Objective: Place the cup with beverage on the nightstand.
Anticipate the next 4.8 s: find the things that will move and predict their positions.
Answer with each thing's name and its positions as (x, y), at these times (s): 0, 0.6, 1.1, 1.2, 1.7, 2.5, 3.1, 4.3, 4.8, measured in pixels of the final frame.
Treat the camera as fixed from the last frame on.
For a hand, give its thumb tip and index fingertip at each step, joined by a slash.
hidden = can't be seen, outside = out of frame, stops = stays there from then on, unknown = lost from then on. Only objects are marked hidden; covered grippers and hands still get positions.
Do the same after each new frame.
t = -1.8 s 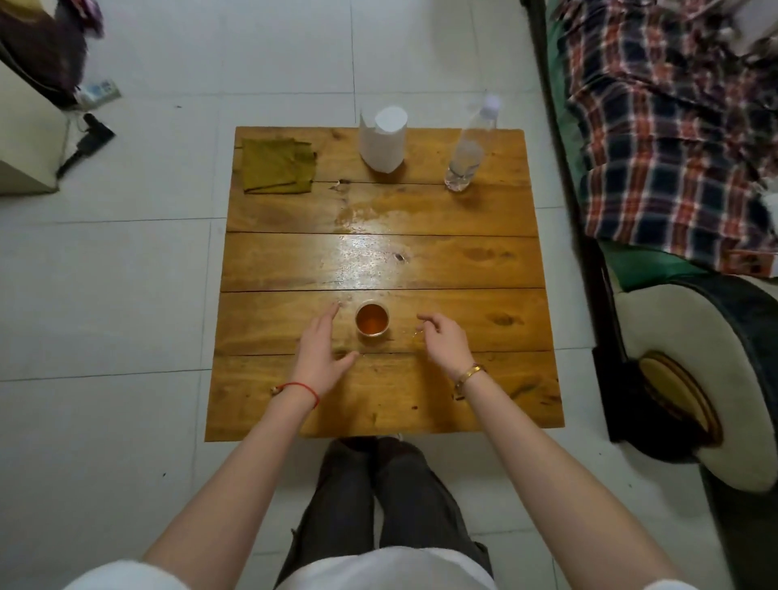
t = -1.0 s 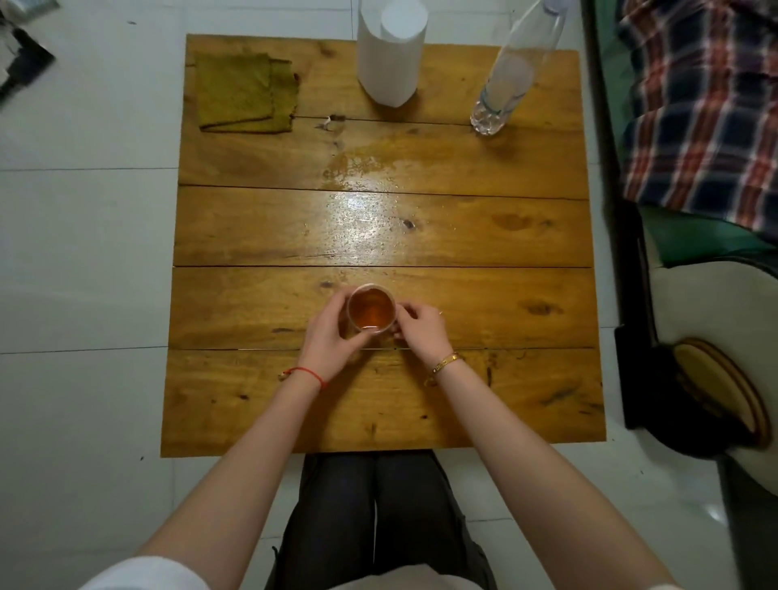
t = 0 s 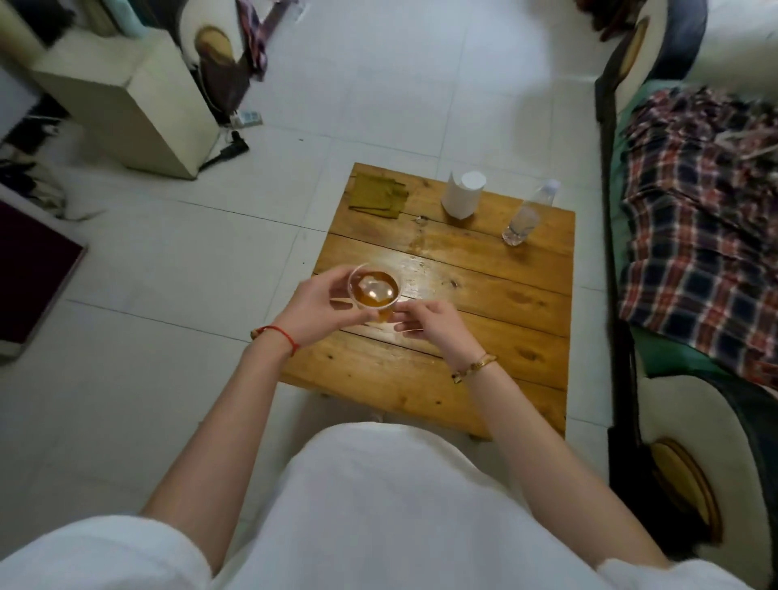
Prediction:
clear glass cup of tea: (374, 290) (186, 307) outside outside outside outside outside outside (74, 33)
left hand: (378, 317)/(372, 270) (186, 335)/(172, 288) outside outside outside outside outside outside (72, 36)/(75, 26)
right hand: (406, 303)/(390, 310) (229, 309)/(218, 325) outside outside outside outside outside outside (85, 45)/(89, 49)

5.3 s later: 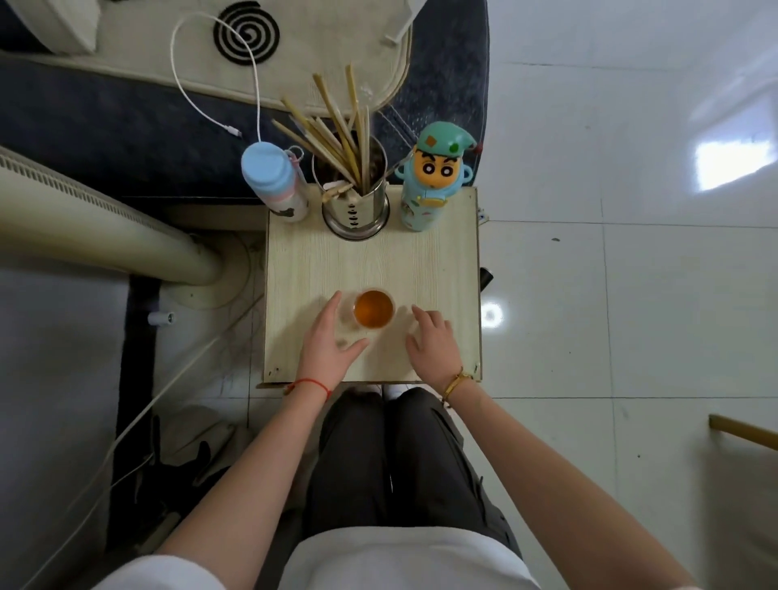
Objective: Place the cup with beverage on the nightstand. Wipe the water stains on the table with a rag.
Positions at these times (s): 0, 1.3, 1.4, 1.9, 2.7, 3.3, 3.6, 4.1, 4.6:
left hand: (370, 340)/(339, 292) outside outside outside outside outside outside outside outside
right hand: (410, 336)/(414, 307) outside outside unknown

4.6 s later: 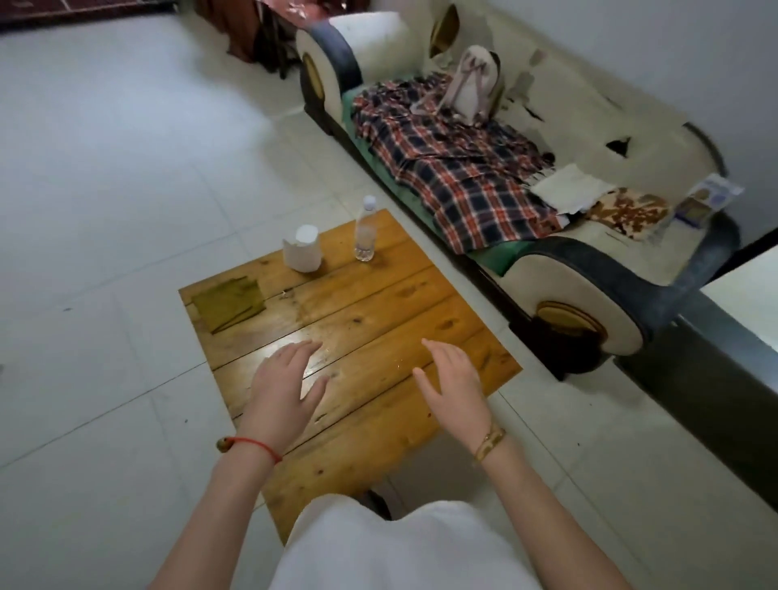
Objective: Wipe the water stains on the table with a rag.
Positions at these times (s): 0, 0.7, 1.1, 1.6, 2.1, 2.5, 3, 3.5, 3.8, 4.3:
olive-yellow folded rag: (229, 303) (229, 303) (229, 303) (229, 303) (229, 305) (267, 313) (370, 314) (416, 321) (407, 331) (401, 357)
left hand: (326, 374)/(319, 342) (266, 381)/(247, 360) (211, 326)/(203, 319) (207, 323)/(200, 328) (219, 324)/(213, 327) (249, 340)/(232, 332) (304, 372)/(287, 357) (336, 394)/(318, 377) (344, 400)/(326, 383) (350, 407)/(332, 390)
right hand: (414, 367)/(423, 338) (342, 333)/(340, 320) (288, 287)/(291, 289) (256, 297)/(266, 309) (243, 299)/(249, 301) (273, 302)/(265, 304) (373, 309)/(371, 309) (422, 315)/(422, 312) (413, 338)/(408, 336) (405, 373)/(398, 367)

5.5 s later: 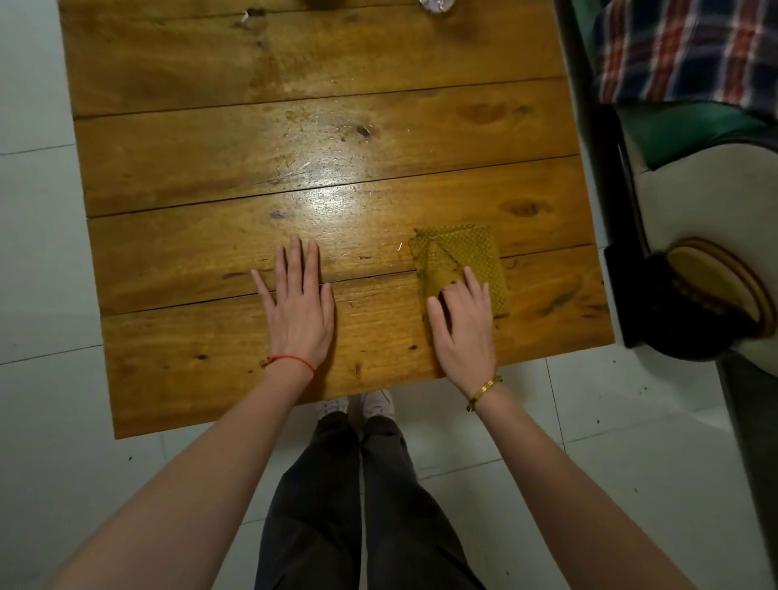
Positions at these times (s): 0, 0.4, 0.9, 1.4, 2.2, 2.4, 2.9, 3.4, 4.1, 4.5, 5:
olive-yellow folded rag: (458, 270) (452, 272) (413, 258) (377, 191) (350, 148) (398, 140) (351, 131) (317, 97) (341, 184) (406, 221) (423, 299)
left hand: (323, 284)/(307, 242) (310, 260)/(291, 220) (307, 256)/(287, 215) (269, 206)/(251, 163) (261, 195)/(242, 153) (261, 195)/(242, 153) (261, 196)/(243, 155) (261, 198)/(243, 155) (258, 194)/(243, 153) (252, 228)/(231, 186) (280, 269)/(260, 226)
right hand: (434, 298)/(435, 305) (417, 290)/(426, 249) (380, 287)/(384, 243) (339, 208)/(353, 167) (318, 177)/(324, 133) (365, 158)/(375, 119) (323, 164)/(324, 121) (279, 117)/(286, 75) (307, 210)/(311, 166) (367, 224)/(384, 187) (392, 316)/(397, 275)

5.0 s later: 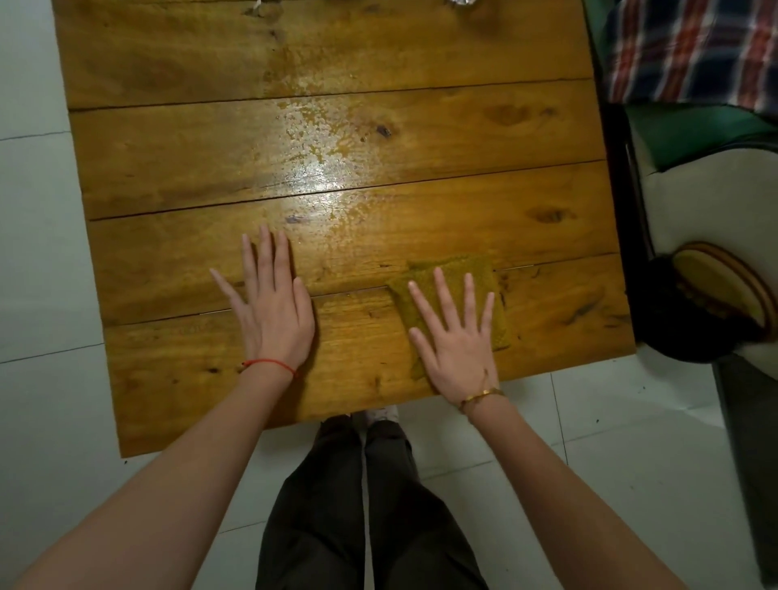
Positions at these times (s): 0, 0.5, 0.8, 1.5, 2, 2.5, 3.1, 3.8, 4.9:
olive-yellow folded rag: (447, 310) (376, 240) (439, 172) (403, 94) (315, 92) (367, 91) (419, 119) (411, 195) (406, 269)
left hand: (298, 278)/(276, 232) (280, 216)/(257, 169) (263, 188)/(241, 140) (264, 186)/(244, 138) (264, 187)/(246, 141) (263, 186)/(244, 139) (262, 186)/(244, 138) (263, 211)/(242, 166) (259, 208)/(237, 160)
right hand: (414, 327)/(419, 284) (337, 274)/(337, 226) (400, 180)/(413, 138) (364, 103)/(375, 61) (281, 125)/(277, 78) (320, 92)/(336, 52) (377, 114)/(406, 78) (368, 196)/(396, 158) (370, 292)/(378, 246)

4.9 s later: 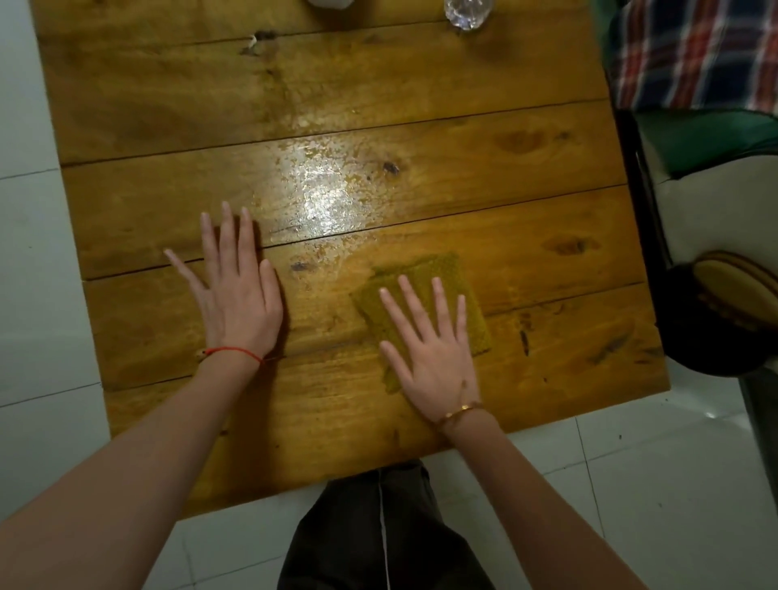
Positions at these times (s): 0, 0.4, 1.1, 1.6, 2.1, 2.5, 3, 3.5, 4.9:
olive-yellow folded rag: (422, 314) (377, 183) (340, 113) (371, 292) (383, 359) (386, 361) (386, 365) (382, 357) outside
left hand: (264, 259)/(239, 211) (257, 248)/(232, 200) (258, 248)/(233, 202) (257, 249)/(234, 202) (286, 324)/(271, 304) (359, 387)/(330, 400) (359, 387)/(352, 399) (362, 371)/(369, 373) outside
right hand: (385, 340)/(391, 290) (334, 198)/(351, 153) (294, 130)/(308, 82) (334, 336)/(337, 283) (373, 364)/(385, 319) (444, 356)/(458, 357) (436, 356)/(443, 359) (415, 366)/(407, 350) outside

